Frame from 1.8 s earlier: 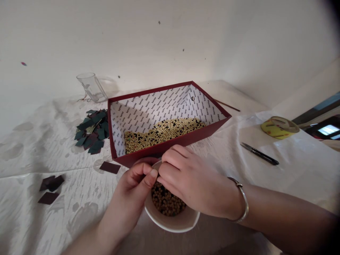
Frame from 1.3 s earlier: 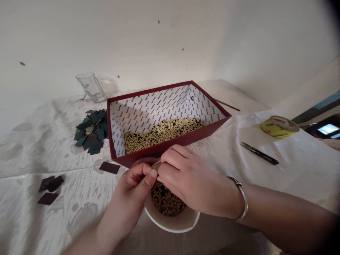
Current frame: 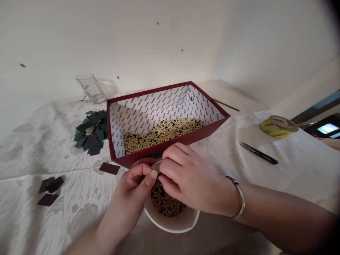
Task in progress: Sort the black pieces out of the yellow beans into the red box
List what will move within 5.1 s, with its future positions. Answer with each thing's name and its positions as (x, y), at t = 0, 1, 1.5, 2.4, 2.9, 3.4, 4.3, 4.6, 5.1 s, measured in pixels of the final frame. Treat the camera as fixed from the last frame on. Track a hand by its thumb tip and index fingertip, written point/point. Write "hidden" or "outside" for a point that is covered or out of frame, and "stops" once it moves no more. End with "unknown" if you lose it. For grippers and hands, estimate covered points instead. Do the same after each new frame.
right hand: (162, 174)/(165, 176) (174, 126)/(174, 129) unknown

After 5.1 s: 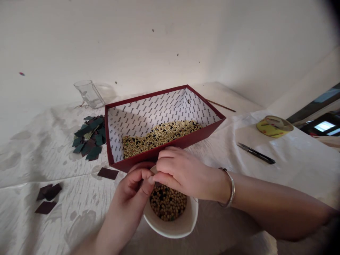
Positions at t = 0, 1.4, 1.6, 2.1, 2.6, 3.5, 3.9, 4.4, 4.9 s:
right hand: (151, 178)/(162, 179) (151, 181)/(162, 182) (156, 178)/(159, 181) (156, 180)/(162, 183) (156, 180)/(163, 183) (154, 183)/(165, 185) (163, 185)/(167, 184) stops

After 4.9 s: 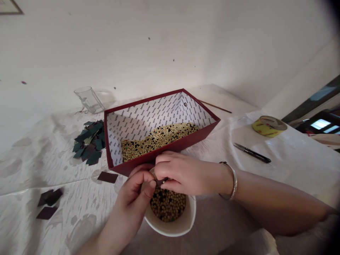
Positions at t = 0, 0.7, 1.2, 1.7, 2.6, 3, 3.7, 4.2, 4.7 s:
right hand: (161, 187)/(164, 186) (155, 195)/(164, 185) (167, 137)/(167, 139) (170, 142)/(174, 143) (160, 180)/(159, 182) (157, 181)/(156, 185) (162, 183)/(163, 183) (161, 182)/(163, 182) (156, 182)/(161, 183)

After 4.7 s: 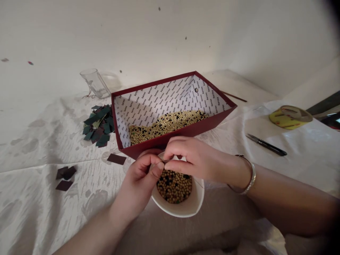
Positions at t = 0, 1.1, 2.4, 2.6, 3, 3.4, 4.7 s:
right hand: (164, 164)/(169, 166) (179, 123)/(181, 122) (166, 165)/(166, 168) (168, 163)/(166, 166) (167, 162)/(166, 164) (169, 164)/(167, 166) (167, 165)/(171, 166)

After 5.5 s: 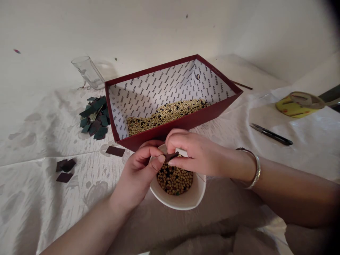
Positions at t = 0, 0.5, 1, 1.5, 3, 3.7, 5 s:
small brown rectangular card: (171, 157) (167, 158) (167, 157) hidden (171, 160) (161, 153) (158, 155)
left hand: (165, 156)/(166, 163) (165, 156)/(166, 163) (165, 156)/(167, 163) (165, 156)/(167, 163) (164, 155)/(164, 162) (152, 150)/(154, 157) (159, 153)/(157, 162)
right hand: (170, 160)/(174, 159) (167, 161)/(177, 161) (167, 160)/(176, 162) (167, 160)/(174, 162) (183, 100)/(188, 108) (181, 110)/(180, 112) (162, 158)/(162, 155)

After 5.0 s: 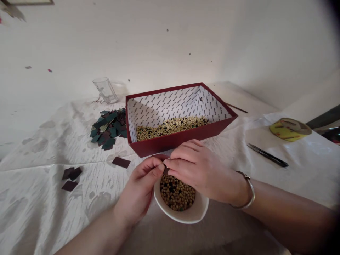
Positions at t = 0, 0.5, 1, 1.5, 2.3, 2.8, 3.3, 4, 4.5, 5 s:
paper bowl of beans: (181, 193) (181, 193) (181, 193) (181, 193) (210, 173) (205, 195) (217, 195) (213, 198) stops
small brown rectangular card: (166, 167) (167, 167) (170, 168) (164, 162) (159, 157) (160, 158) (164, 161) (162, 157) stops
left hand: (167, 165)/(164, 173) (168, 165)/(166, 172) (169, 168)/(168, 173) (156, 158)/(158, 163) (153, 156)/(153, 160) (155, 155)/(154, 160) (158, 159)/(158, 163) (158, 154)/(155, 157) stops
right hand: (169, 170)/(168, 167) (171, 165)/(169, 169) (173, 166)/(175, 171) (181, 156)/(180, 152) (197, 152)/(199, 154) (192, 165)/(195, 166) (194, 168)/(197, 169) (184, 165)/(183, 163) (188, 164)/(187, 163) (190, 162)/(191, 162)

